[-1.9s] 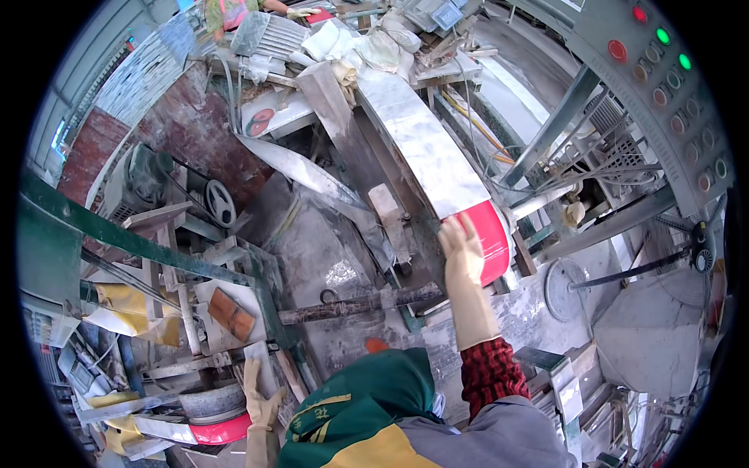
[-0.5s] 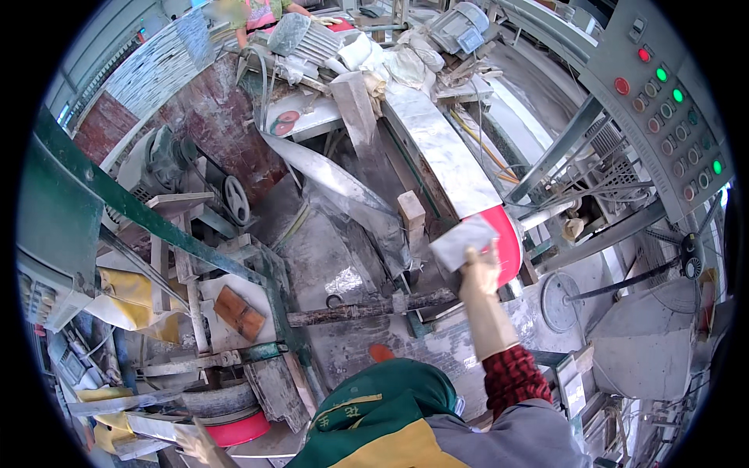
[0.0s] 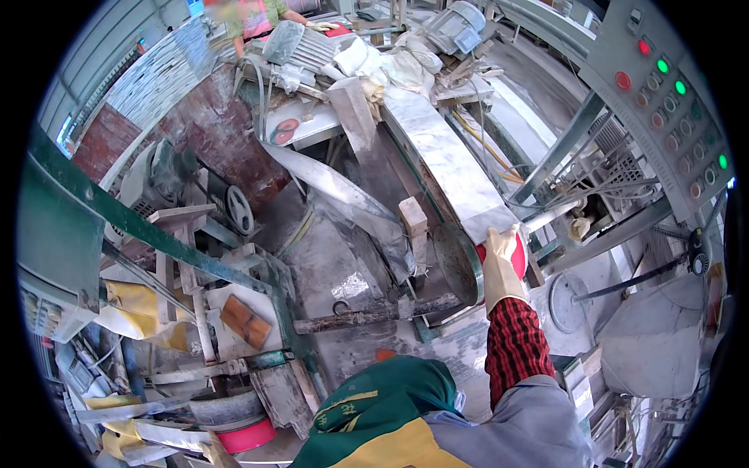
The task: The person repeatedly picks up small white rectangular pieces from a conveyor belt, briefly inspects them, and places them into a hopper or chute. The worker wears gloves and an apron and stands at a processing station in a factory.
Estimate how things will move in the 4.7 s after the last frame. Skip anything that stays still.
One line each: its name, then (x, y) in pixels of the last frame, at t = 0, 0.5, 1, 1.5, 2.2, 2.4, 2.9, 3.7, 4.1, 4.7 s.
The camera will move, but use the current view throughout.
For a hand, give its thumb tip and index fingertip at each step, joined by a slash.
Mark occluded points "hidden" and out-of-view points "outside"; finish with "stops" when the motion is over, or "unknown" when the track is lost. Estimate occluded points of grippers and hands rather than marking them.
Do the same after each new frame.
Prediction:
small white marble tile: hidden hidden (216, 444) (322, 355) (498, 241) (497, 241) (485, 230) stops
left hand: (231, 442)/(200, 433) (228, 444)/(196, 420) (230, 430)/(199, 422) (326, 393)/(298, 360) (235, 438)/(208, 429) (239, 441)/(212, 432) (242, 434)/(215, 429) (265, 430)/(230, 423) (254, 428)/(225, 427) (210, 426)/(196, 439)
right hand: (492, 232)/(513, 223) (489, 233)/(493, 226) (363, 330)/(360, 314) (333, 349)/(342, 313) (486, 243)/(511, 236) (484, 250)/(509, 243) (460, 287)/(481, 272) (409, 342)/(408, 326) (409, 346)/(406, 329) unknown

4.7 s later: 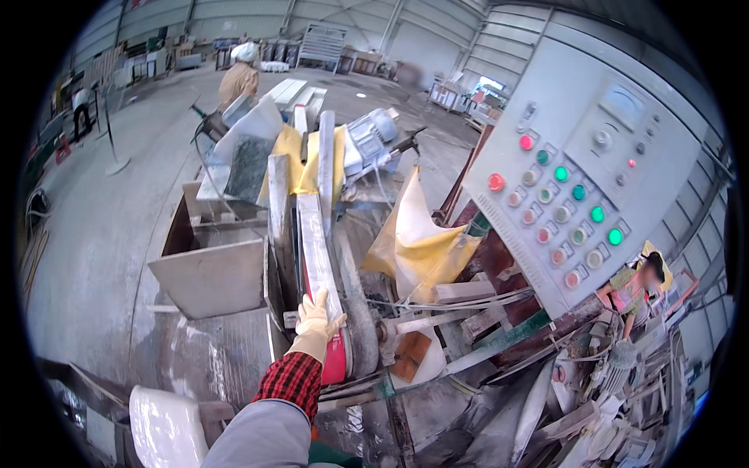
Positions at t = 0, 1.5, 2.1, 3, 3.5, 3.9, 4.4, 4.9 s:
small white marble tile: (324, 292) (338, 326) (454, 448) outside outside outside stops
left hand: (343, 319)/(323, 291) (339, 359)/(338, 327) (416, 455)/(441, 433) unknown

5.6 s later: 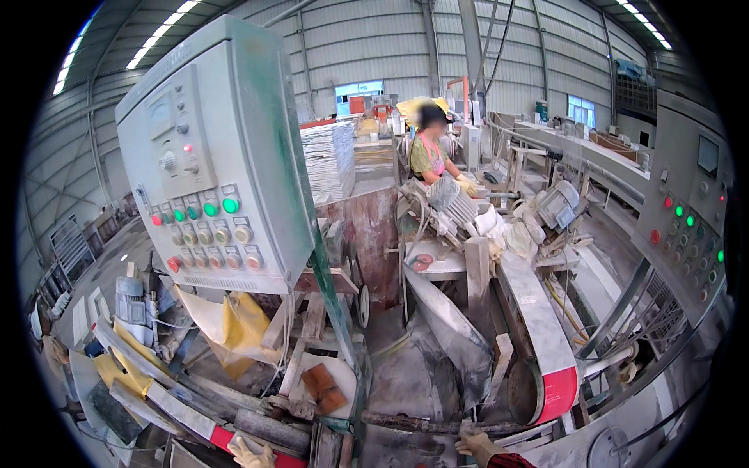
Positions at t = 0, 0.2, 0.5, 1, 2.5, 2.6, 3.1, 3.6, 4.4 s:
small white marble tile: (248, 445) (271, 448) (361, 426) (519, 392) (561, 362) stops
left hand: (272, 444)/(242, 431) (288, 450)/(259, 438) (373, 440)/(351, 413) (288, 438)/(263, 414) unknown
right hand: (466, 432)/(461, 438) (456, 431)/(456, 428) (390, 431)/(386, 423) (507, 403)/(530, 386) (565, 380)/(566, 380) (560, 395)/(572, 390) (573, 385)/(575, 383) (538, 433)/(540, 436) (480, 429)/(480, 425)

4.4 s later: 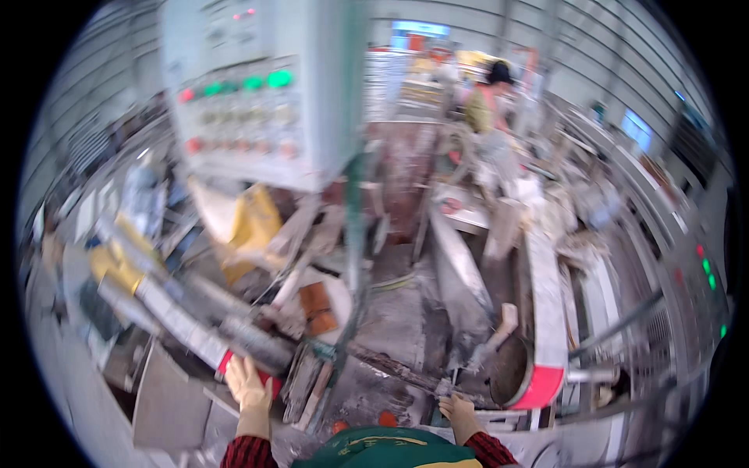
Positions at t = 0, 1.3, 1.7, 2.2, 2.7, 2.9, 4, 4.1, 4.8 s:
small white marble tile: (214, 352) (222, 354) (286, 358) (431, 347) (516, 359) (521, 363) (551, 364) (551, 362) (549, 354)
left hand: (269, 383)/(244, 359) (257, 365)/(228, 348) (313, 376)/(276, 347) (271, 349)/(256, 325) (242, 361)/(221, 340) (243, 362)/(222, 341) (248, 374)/(228, 347) (249, 376)/(228, 348) (252, 379)/(232, 354)
right hand: (451, 394)/(452, 391) (450, 389)/(447, 388) (379, 372)/(374, 365) (439, 356)/(433, 345) (505, 364)/(490, 347) (510, 371)/(491, 353) (541, 372)/(558, 373) (541, 370)/(558, 371) (538, 374)/(549, 376)

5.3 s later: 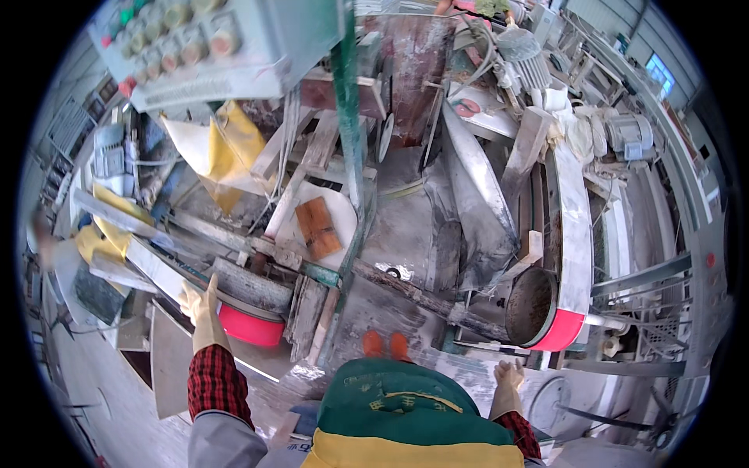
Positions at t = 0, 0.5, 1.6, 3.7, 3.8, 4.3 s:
small white marble tile: (187, 294) (197, 291) (460, 269) (381, 319) (383, 314) (389, 307)
left hand: (217, 282)/(183, 281) (222, 294)/(203, 282) (438, 255)/(436, 249) (358, 341)/(354, 334) (367, 326)/(362, 313) (377, 314)/(363, 292)
right hand: (508, 362)/(518, 358) (482, 335)/(488, 326) (467, 268)/(471, 238) (385, 323)/(390, 308) (386, 323)/(387, 306) (390, 325)/(388, 300)

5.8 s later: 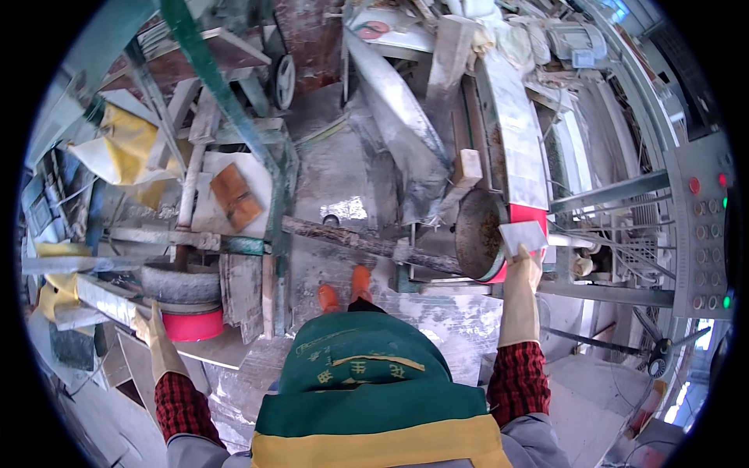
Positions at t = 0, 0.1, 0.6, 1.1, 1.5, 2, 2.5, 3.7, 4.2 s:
small white marble tile: (523, 238) (529, 231) (533, 218) (529, 214) stops
small white marble tile: hidden hidden (142, 318) (159, 320) (302, 243) (511, 237) (534, 237) (532, 226) (532, 226)
left hand: (154, 302)/(132, 308) (155, 301)/(133, 307) (160, 310)/(135, 310) (182, 315)/(152, 309) (318, 279)/(288, 226) (166, 304)/(144, 293) (170, 311)/(146, 301) (139, 292)/(122, 306) (162, 302)/(137, 309)
right hand: (521, 245)/(536, 239) (524, 239)/(537, 233) (526, 221)/(536, 226) (505, 226)/(523, 224) (316, 251)/(315, 221) (508, 244)/(530, 229) (525, 244)/(547, 243) (471, 306)/(476, 296) (425, 291)/(428, 276)

